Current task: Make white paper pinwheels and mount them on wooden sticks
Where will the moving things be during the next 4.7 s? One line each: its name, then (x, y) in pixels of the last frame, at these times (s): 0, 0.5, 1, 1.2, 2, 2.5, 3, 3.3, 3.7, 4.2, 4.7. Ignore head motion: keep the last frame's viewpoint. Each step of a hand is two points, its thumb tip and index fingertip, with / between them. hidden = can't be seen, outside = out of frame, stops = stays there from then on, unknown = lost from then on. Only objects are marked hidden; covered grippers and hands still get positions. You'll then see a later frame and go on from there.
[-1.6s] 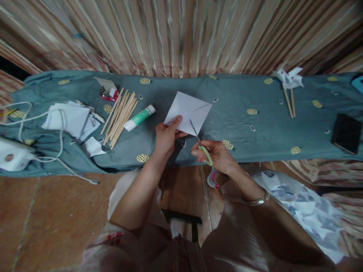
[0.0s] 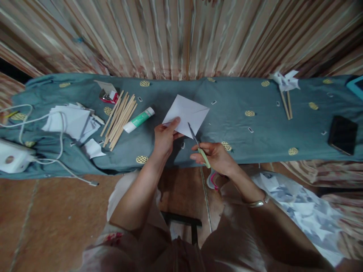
white paper square with diagonal cuts: (186, 116) (189, 118) (196, 132) (193, 131) stops
green-handled scissors: (199, 147) (231, 137) (237, 129) (238, 128) (237, 128) (239, 131) stops
green and white glue stick: (140, 119) (140, 119) (140, 119) (140, 119) (141, 119) (178, 126) (205, 128) (208, 126) (219, 118) (215, 110) (217, 111)
white glue stick cap: (128, 128) (128, 128) (128, 128) (128, 128) (130, 127) (165, 137) (174, 145) (154, 130) (157, 127) (152, 126) (146, 125)
left hand: (182, 117)/(180, 120) (185, 120)/(182, 122) (192, 129)/(190, 136) (183, 125)/(183, 123) (138, 128)/(136, 120) (170, 130)/(170, 129) (180, 136)/(180, 140) (158, 132)/(159, 123) (160, 131)/(161, 118) (158, 120)/(159, 116) (173, 126)/(177, 118)
right hand: (189, 158)/(192, 152) (229, 144)/(231, 139) (239, 136)/(244, 129) (241, 137)/(244, 127) (236, 128)/(239, 119) (195, 139)/(193, 132) (198, 127)/(196, 131) (208, 117)/(205, 126) (214, 114)/(213, 118) (211, 108)/(208, 113) (213, 112)/(214, 116)

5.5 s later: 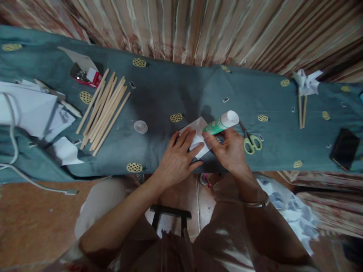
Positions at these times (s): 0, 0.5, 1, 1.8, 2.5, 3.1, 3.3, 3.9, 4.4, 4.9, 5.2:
green and white glue stick: (220, 125) (216, 125) (214, 126) (211, 129) (219, 133) (219, 127) (218, 125) (215, 129) (220, 128) (217, 124) (214, 123)
right hand: (204, 133)/(209, 132) (201, 134)/(206, 135) (199, 135)/(206, 135) (197, 139)/(203, 138) (203, 142)/(205, 134) (203, 137)/(208, 133) (202, 135)/(207, 131) (201, 139)/(205, 135) (205, 137)/(209, 135) (202, 134)/(206, 132) (199, 135)/(204, 133)

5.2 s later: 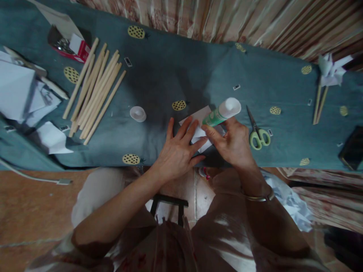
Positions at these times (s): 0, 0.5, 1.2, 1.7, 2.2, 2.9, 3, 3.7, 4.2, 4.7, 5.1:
green and white glue stick: (222, 113) (253, 107) (255, 116) (232, 126) (216, 137) (211, 136) (211, 137) (201, 139) (172, 125) (149, 114) (149, 114)
white glue stick cap: (138, 114) (138, 114) (138, 115) (181, 149) (179, 150) (180, 152) (180, 152) (177, 152) (153, 138) (133, 127) (133, 127)
left hand: (202, 157)/(207, 139) (202, 157)/(206, 140) (145, 117)/(139, 100) (191, 156)/(178, 136) (193, 158)/(188, 142) (195, 157)/(189, 141) (194, 157)/(188, 141) (188, 157)/(185, 142) unknown
right hand: (204, 126)/(210, 124) (231, 115)/(231, 118) (260, 111)/(249, 116) (240, 128)/(228, 126) (225, 142)/(216, 138) (218, 143)/(211, 138) (218, 143)/(210, 139) (195, 149)/(192, 144) (217, 133)/(213, 124) (220, 143)/(207, 133) (220, 146)/(209, 136)

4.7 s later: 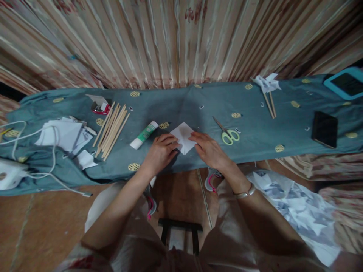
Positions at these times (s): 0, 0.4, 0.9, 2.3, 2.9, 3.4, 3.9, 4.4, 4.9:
left hand: (177, 151)/(180, 147) (180, 150)/(181, 146) (181, 148)/(183, 148) (181, 147)/(184, 148) (182, 147)/(185, 147) (182, 146)/(185, 146) (182, 146)/(184, 146) (181, 148)/(184, 148) (180, 148)/(183, 146)
right hand: (197, 145)/(187, 139) (197, 146)/(189, 141) (189, 148)/(186, 144) (188, 144)/(186, 146) (190, 143)/(185, 144) (189, 144)/(185, 143) (189, 147)/(183, 143) (187, 146)/(180, 143) (196, 139)/(192, 130)

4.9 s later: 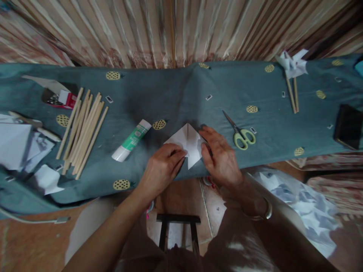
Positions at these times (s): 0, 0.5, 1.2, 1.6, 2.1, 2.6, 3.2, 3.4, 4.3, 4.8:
left hand: (182, 157)/(186, 153) (170, 154)/(175, 149) (188, 164)/(190, 160) (185, 166)/(187, 166) (186, 170)/(188, 171) (187, 171)/(191, 165) (187, 170)/(192, 166) stops
right hand: (203, 145)/(198, 132) (199, 154)/(192, 148) (201, 157)/(192, 151) (201, 161)/(195, 155) (196, 162)/(192, 162) (196, 161)/(193, 163) (193, 158)/(192, 162) (194, 157)/(192, 161) (193, 157)/(191, 161) (193, 157)/(189, 161)

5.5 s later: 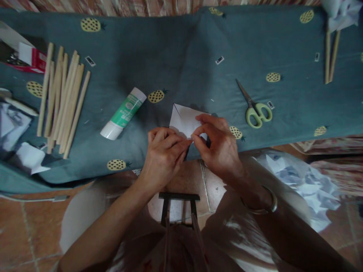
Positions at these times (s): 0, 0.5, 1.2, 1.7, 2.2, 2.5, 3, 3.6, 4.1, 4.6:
white paper square with diagonal cuts: (188, 127) (187, 127) (188, 128) (184, 127) (183, 129) (184, 129) (190, 135) stops
left hand: (189, 146)/(195, 142) (189, 145)/(193, 143) (188, 145)/(192, 141) (172, 136)/(178, 132) (188, 147)/(190, 145) (186, 147)/(188, 146) (187, 155)/(190, 154) (189, 157)/(195, 151) stops
right hand: (196, 135)/(191, 139) (194, 138)/(186, 136) (200, 137)/(187, 133) (209, 130)/(199, 119) (205, 139)/(195, 129) (207, 146)/(195, 134) (198, 143)/(196, 143) (195, 140)/(193, 144) (193, 140)/(195, 142) (194, 140)/(190, 140)

